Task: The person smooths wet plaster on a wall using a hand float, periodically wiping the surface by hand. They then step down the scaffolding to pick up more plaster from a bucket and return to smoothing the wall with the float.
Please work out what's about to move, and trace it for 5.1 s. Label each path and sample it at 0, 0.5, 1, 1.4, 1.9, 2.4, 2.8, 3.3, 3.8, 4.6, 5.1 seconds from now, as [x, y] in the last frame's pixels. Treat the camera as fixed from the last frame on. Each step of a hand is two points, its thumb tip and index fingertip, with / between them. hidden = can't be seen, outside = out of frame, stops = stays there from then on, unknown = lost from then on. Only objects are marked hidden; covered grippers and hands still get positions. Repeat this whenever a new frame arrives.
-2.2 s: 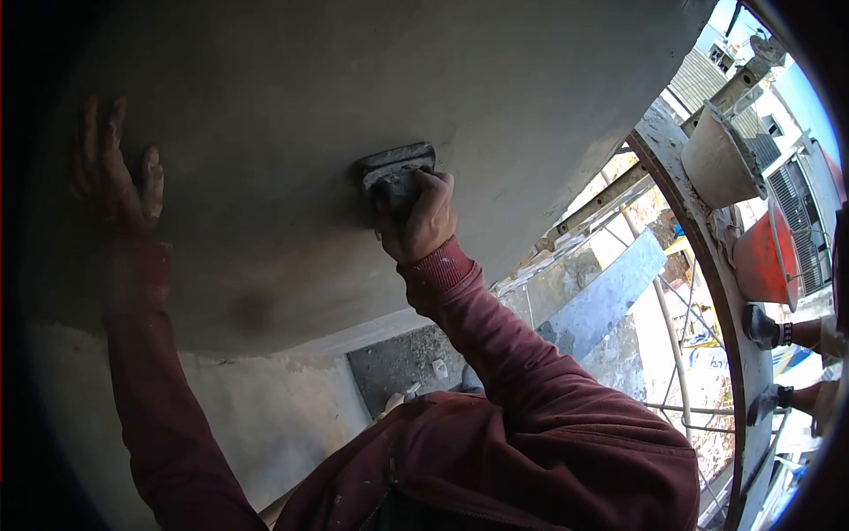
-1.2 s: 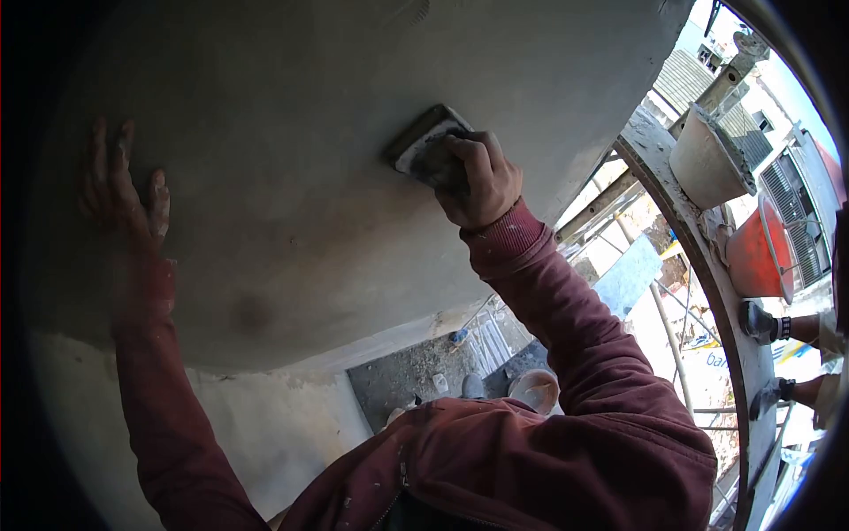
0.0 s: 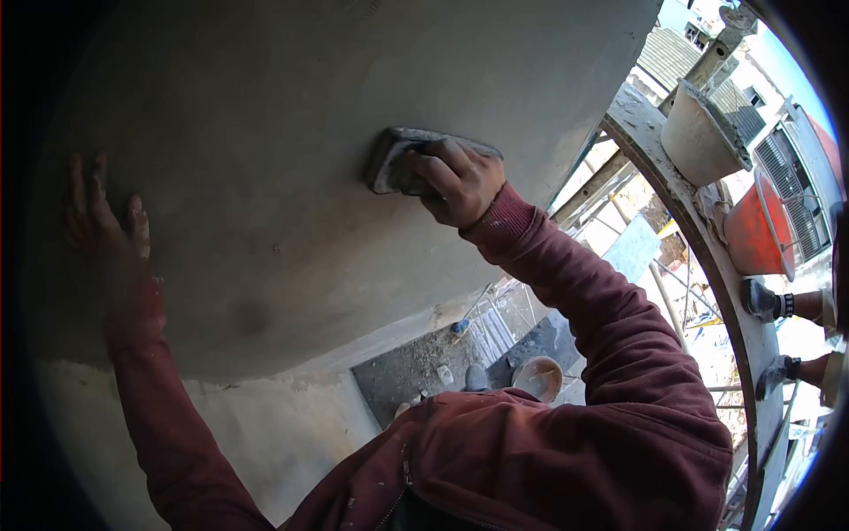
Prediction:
dark rectangular hand float: [427, 161] [497, 216] [560, 371] [566, 392] [566, 389] [558, 348] [559, 85] [601, 10] [502, 333] [562, 421] [552, 424]
right hand: [432, 172]/[424, 142] [503, 232]/[507, 212] [555, 381]/[570, 363] [564, 396]/[581, 383] [563, 394]/[580, 381] [556, 350]/[569, 333] [548, 108]/[580, 73] [579, 11]/outside [506, 340]/[514, 318] [562, 424]/[575, 410] [552, 427]/[564, 414]

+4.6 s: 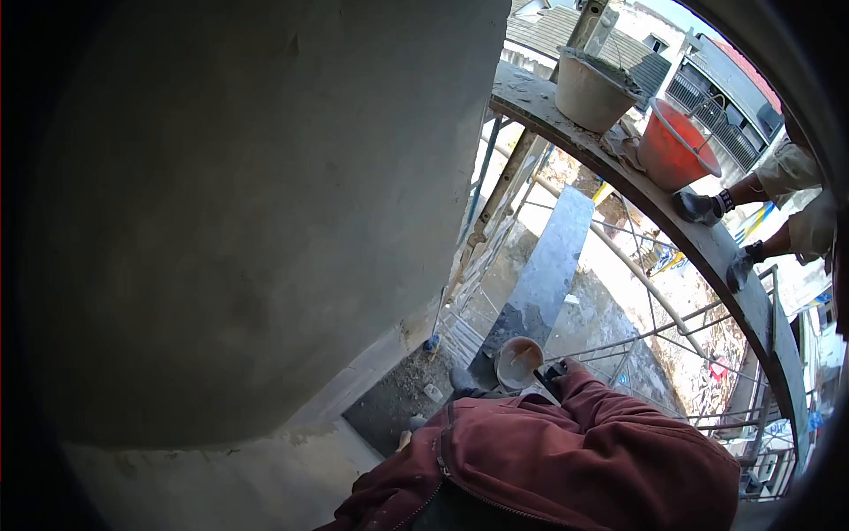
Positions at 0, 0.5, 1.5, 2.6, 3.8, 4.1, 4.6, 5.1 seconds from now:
dark rectangular hand float: [550, 378] [543, 386] [587, 358] [444, 357] [263, 460] [110, 457] [121, 449] [78, 439]
left hand: [418, 440]/[398, 417] [425, 441]/[402, 429] [344, 333]/[365, 326] [391, 440]/[395, 434] [251, 467]/[245, 453] [115, 456]/[109, 468] [120, 441]/[113, 459] unknown
right hand: [552, 381]/[559, 365] [544, 388]/[551, 374] [584, 353]/[588, 343] [441, 355]/[435, 346] unknown

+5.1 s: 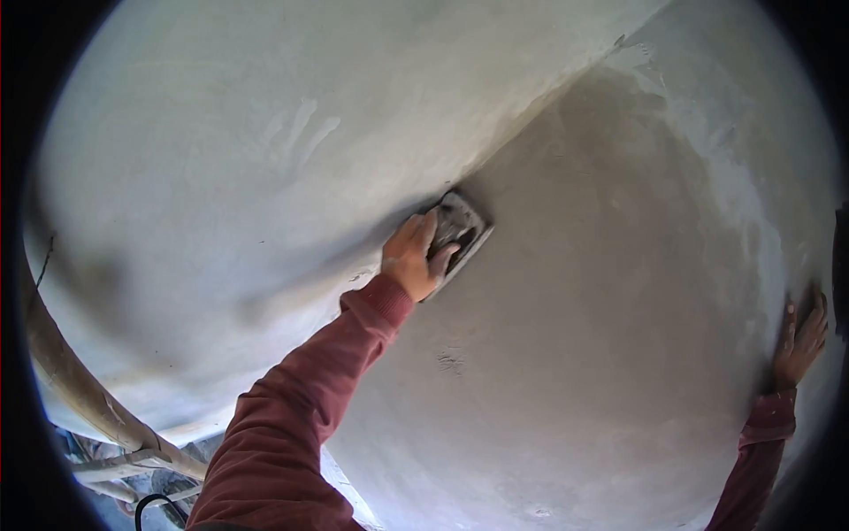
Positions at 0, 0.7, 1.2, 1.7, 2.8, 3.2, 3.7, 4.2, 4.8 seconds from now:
dark rectangular hand float: [451, 242] [454, 262] [458, 264] [525, 173] [508, 197] [546, 187] [517, 201] [507, 213] [495, 225]
left hand: [451, 253]/[435, 219] [456, 274]/[440, 238] [457, 274]/[446, 232] [515, 192]/[494, 148] [512, 201]/[494, 157] [545, 185]/[525, 142] [519, 199]/[497, 158] [511, 203]/[489, 165] [508, 210]/[488, 171]
right hand: [797, 308]/[818, 286] [798, 304]/[818, 284] [798, 302]/[819, 281] [728, 310]/[766, 233] [738, 309]/[775, 247] [736, 310]/[771, 252] stops

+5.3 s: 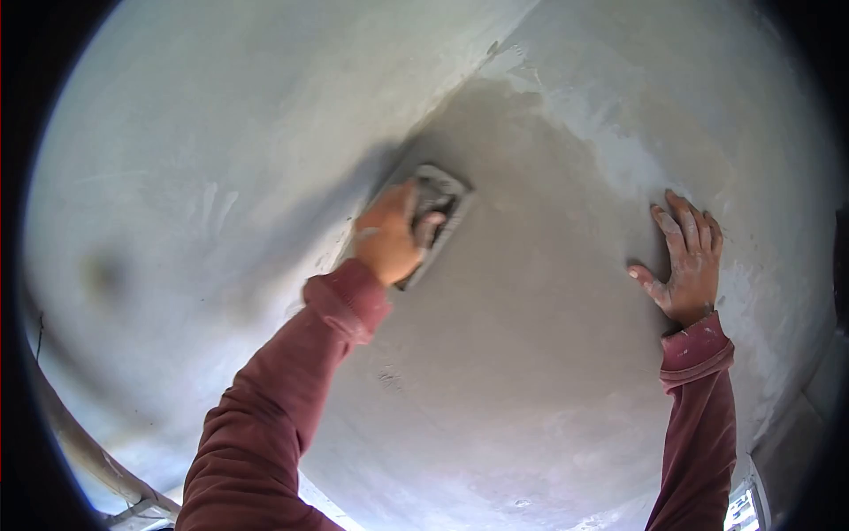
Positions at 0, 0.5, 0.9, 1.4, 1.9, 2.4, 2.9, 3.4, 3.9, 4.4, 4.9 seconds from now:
dark rectangular hand float: [428, 222] [463, 259] [445, 234] [352, 316] [350, 297] [367, 256] [333, 330] [365, 378] [336, 380] [362, 308] [326, 332]
left hand: [438, 227]/[415, 188] [458, 258]/[444, 218] [459, 229]/[441, 189] [356, 318]/[338, 292] [350, 298]/[331, 274] [368, 255]/[360, 232] [335, 325]/[326, 306] [361, 376]/[353, 363] [335, 359]/[326, 350] [357, 313]/[352, 296] [327, 330]/[324, 314]

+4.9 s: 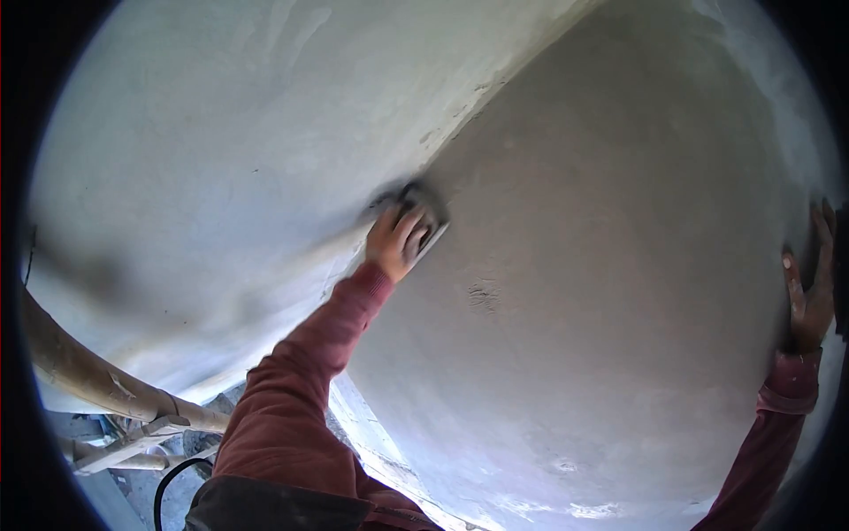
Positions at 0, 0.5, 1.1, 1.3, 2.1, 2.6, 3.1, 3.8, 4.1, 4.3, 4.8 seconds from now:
dark rectangular hand float: [418, 227] [405, 234] [424, 224] [366, 281] [429, 228] [496, 146] [370, 290] [453, 303] [442, 203] [381, 258] [399, 242]
left hand: [419, 225]/[420, 205] [402, 239]/[401, 227] [419, 221]/[416, 199] [373, 265]/[371, 249] [428, 213]/[425, 189] [500, 132]/[497, 108] [373, 266]/[367, 253] [457, 303]/[457, 286] [444, 211]/[445, 193] [384, 259]/[383, 245] [400, 251]/[399, 234]
right hand: [802, 250]/[818, 206] [775, 250]/[809, 204] [776, 254]/[810, 210] [782, 246]/[812, 212] [795, 248]/[819, 210] [792, 250]/[820, 211] [795, 250]/[821, 214] [782, 246]/[813, 208] stops

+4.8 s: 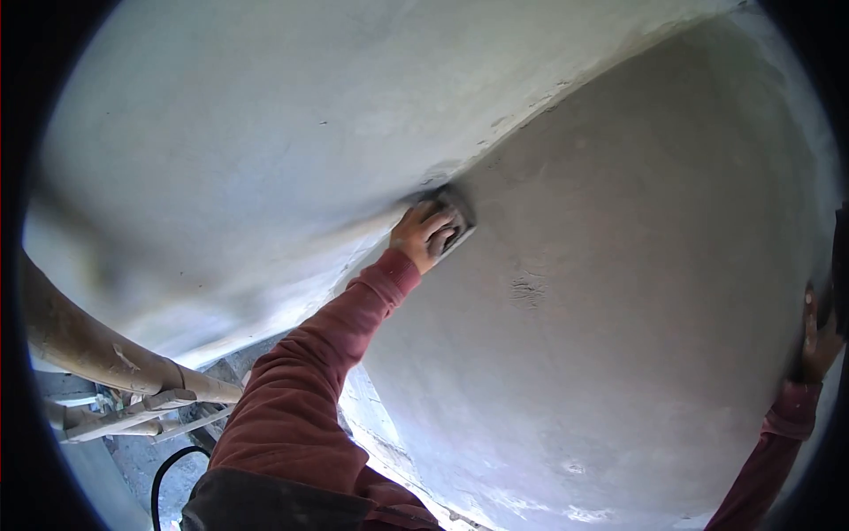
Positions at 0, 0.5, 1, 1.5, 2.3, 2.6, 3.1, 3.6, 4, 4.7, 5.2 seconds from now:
dark rectangular hand float: [444, 224] [333, 451] [301, 409] [309, 448] [413, 519] outside outside outside outside [375, 516] [332, 436]
left hand: [444, 234]/[446, 216] [342, 434]/[339, 419] [290, 366]/[298, 360] [297, 404]/[307, 399] [404, 496]/[410, 504] [389, 518]/[398, 519] [322, 512]/[330, 498] [320, 504]/[321, 489] [318, 507]/[320, 492] [367, 524]/[367, 518] [325, 436]/[323, 431]

